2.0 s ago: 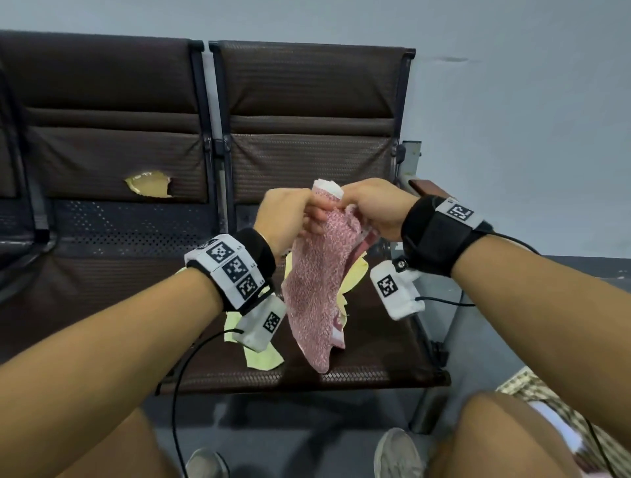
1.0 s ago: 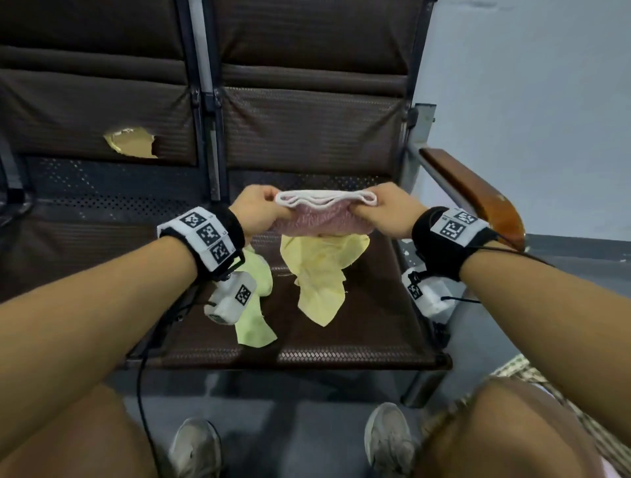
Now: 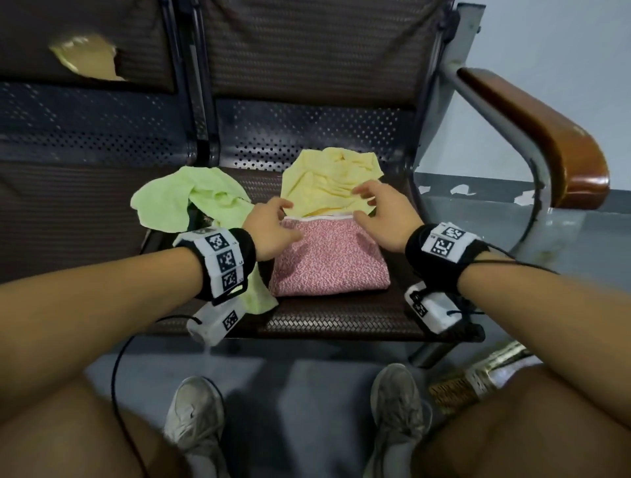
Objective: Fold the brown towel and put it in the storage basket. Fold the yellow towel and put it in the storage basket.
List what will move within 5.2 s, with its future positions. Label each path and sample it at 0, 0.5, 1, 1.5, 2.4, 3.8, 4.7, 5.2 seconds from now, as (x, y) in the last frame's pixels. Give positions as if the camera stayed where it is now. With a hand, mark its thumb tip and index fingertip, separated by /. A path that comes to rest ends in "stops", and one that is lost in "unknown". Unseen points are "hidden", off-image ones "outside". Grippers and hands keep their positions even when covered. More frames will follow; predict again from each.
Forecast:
pink speckled towel: (329, 256) (327, 240) (331, 253) (355, 238) (604, 331) (526, 381) stops
yellow towel: (328, 182) (328, 182) (328, 182) (328, 182) (328, 182) (328, 182) (320, 225) (318, 241)
left hand: (304, 233)/(294, 210) (295, 268)/(300, 244) (298, 222)/(275, 242) (350, 202)/(334, 188) (591, 376)/(573, 339) (434, 262)/(437, 264) (293, 227)/(294, 230) (308, 228)/(321, 229)
right hand: (355, 211)/(352, 197) (358, 256)/(363, 261) (360, 245)/(368, 256) (341, 216)/(353, 175) outside (441, 271)/(432, 268) (333, 227)/(336, 229) (346, 251)/(340, 246)

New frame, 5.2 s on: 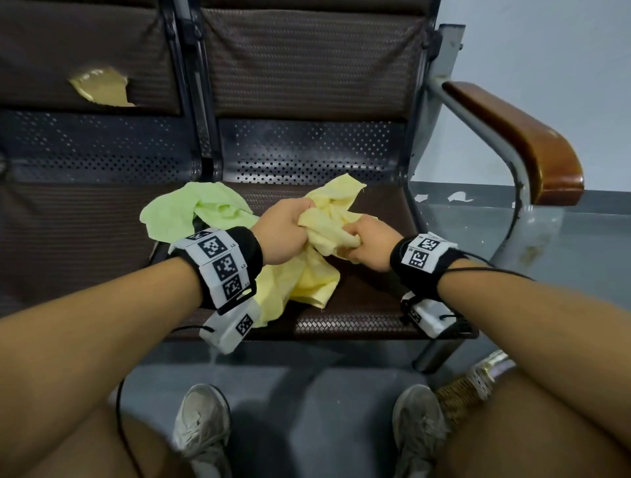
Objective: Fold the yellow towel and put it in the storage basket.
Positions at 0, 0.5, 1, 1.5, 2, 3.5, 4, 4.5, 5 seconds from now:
yellow towel: (314, 244) (302, 245) (303, 245) (304, 230) (303, 237) (314, 219) (324, 235) (325, 247) (314, 235)
left hand: (303, 232)/(315, 232) (284, 187)/(296, 190) (272, 191)/(294, 188) (265, 175)/(273, 183) (259, 179)/(270, 185) (246, 164)/(257, 167) (252, 171)/(253, 174) (245, 178)/(250, 181) (214, 180)/(221, 179)
right hand: (342, 255)/(336, 250) (354, 237)/(354, 234) (340, 220)/(335, 207) (334, 187)/(350, 194) (335, 198)/(323, 184) (377, 166)/(367, 182) (374, 214)/(397, 232) (366, 223)/(390, 236) (381, 214)/(361, 185)

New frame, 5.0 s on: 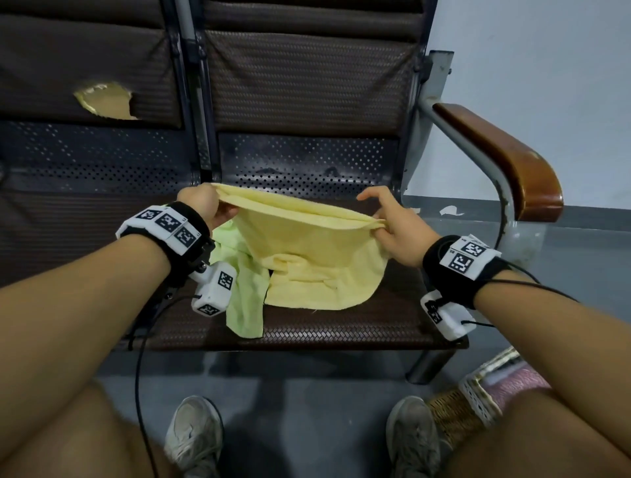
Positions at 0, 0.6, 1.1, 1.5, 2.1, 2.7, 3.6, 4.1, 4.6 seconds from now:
yellow towel: (311, 246) (321, 204) (328, 192) (340, 214) (368, 208) (345, 162) (324, 262) (319, 257) (326, 278)
left hand: (214, 193)/(222, 192) (230, 146)/(230, 145) (239, 81)/(237, 114) (377, 125)/(373, 147) (331, 87)/(328, 91) (302, 154)/(293, 149) (294, 237)/(280, 221) (292, 277)/(292, 274) (297, 258)/(276, 272)
right hand: (375, 227)/(356, 200) (414, 152)/(411, 166) (400, 112)/(403, 141) (349, 113)/(345, 135) (366, 114)/(368, 124) (380, 142)/(365, 145) (358, 218)/(354, 207) (354, 265)/(352, 273) (356, 252)/(350, 253)

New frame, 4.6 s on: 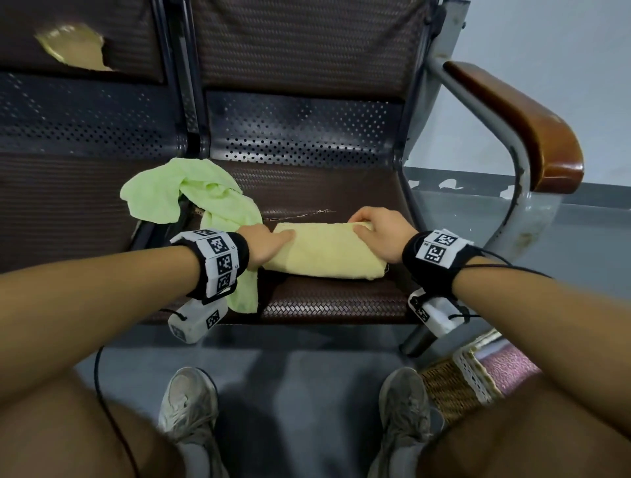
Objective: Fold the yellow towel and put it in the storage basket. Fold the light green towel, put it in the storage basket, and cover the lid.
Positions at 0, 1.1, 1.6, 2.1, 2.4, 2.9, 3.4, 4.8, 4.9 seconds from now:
yellow towel: (325, 250) (481, 262) (619, 408) (590, 434) (614, 444) hidden hidden hidden hidden
light green towel: (192, 197) (192, 197) (192, 197) (192, 197) (192, 197) (192, 197) (204, 206) (316, 205) (319, 211)
left hand: (294, 230)/(271, 243) (446, 278)/(427, 253) (597, 406)/(574, 382) (579, 432)/(548, 411) (552, 362)/(550, 367) (295, 227)/(292, 226) (265, 235)/(264, 230) (309, 202)/(313, 192) (301, 188)/(313, 193)
right hand: (357, 224)/(350, 225) (493, 206)/(480, 201) outside (600, 402)/(614, 407) (574, 340)/(565, 341) (303, 212)/(295, 211) (251, 209)/(253, 229) (323, 166)/(327, 170) (324, 169)/(332, 171)

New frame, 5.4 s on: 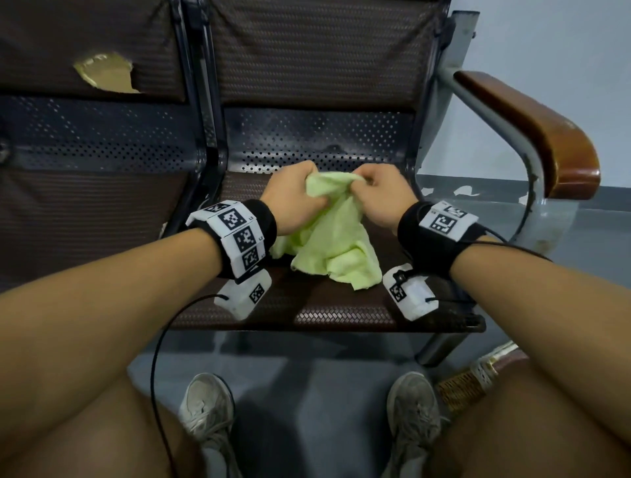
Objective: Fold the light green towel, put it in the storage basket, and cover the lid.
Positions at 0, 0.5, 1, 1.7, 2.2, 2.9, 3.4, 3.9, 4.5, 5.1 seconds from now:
light green towel: (330, 229) (334, 219) (328, 222) (329, 217) (334, 217) (323, 217) (320, 213) (333, 210) (338, 155) (338, 206)
left hand: (329, 196)/(317, 194) (305, 158)/(310, 161) (282, 162)/(301, 157) (291, 150)/(308, 145) (283, 157)/(300, 148) (248, 172)/(263, 164) (238, 164)/(245, 180) (266, 143)/(259, 141) outside/(221, 51) (372, 76)/(378, 107)
right hand: (357, 184)/(346, 191) (342, 171)/(350, 177) (363, 214)/(345, 215) (343, 191)/(343, 205) (364, 215)/(379, 221) (376, 210)/(394, 226) (387, 208)/(400, 209) (424, 166)/(419, 181) (458, 9)/(470, 79) (381, 98)/(372, 100)

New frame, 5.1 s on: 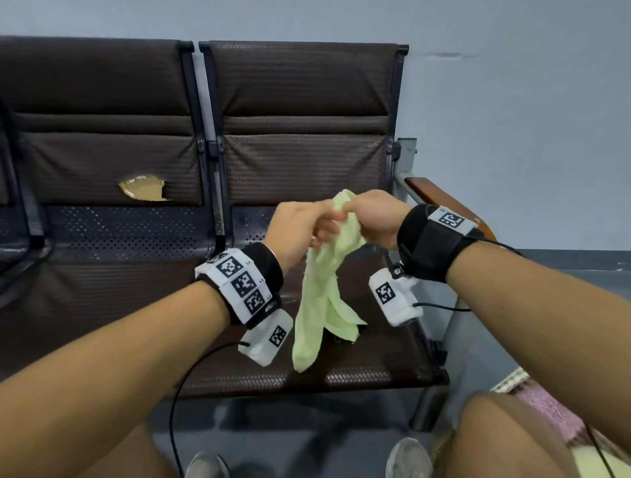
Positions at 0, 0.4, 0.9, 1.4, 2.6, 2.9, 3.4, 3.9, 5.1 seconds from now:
light green towel: (324, 281) (339, 271) (325, 222) (327, 337) (317, 324) (318, 326) (346, 301) (503, 345) outside
wicker storage basket with checked lining: (557, 419) (557, 419) (557, 419) (557, 419) (557, 419) (557, 419) (557, 419) (557, 419) outside
left hand: (331, 210)/(337, 225) (320, 217)/(325, 206) (303, 200)/(301, 186) (291, 339)/(303, 336) (286, 316)/(283, 325) (291, 308)/(272, 320) (343, 277)/(340, 261) (500, 358)/(506, 340) (533, 366)/(534, 370)
right hand: (339, 218)/(334, 219) (341, 209)/(337, 214) (351, 192)/(350, 197) (350, 333)/(345, 337) (334, 308)/(339, 314) (336, 306)/(341, 310) (341, 288)/(345, 266) (538, 329)/(529, 317) outside

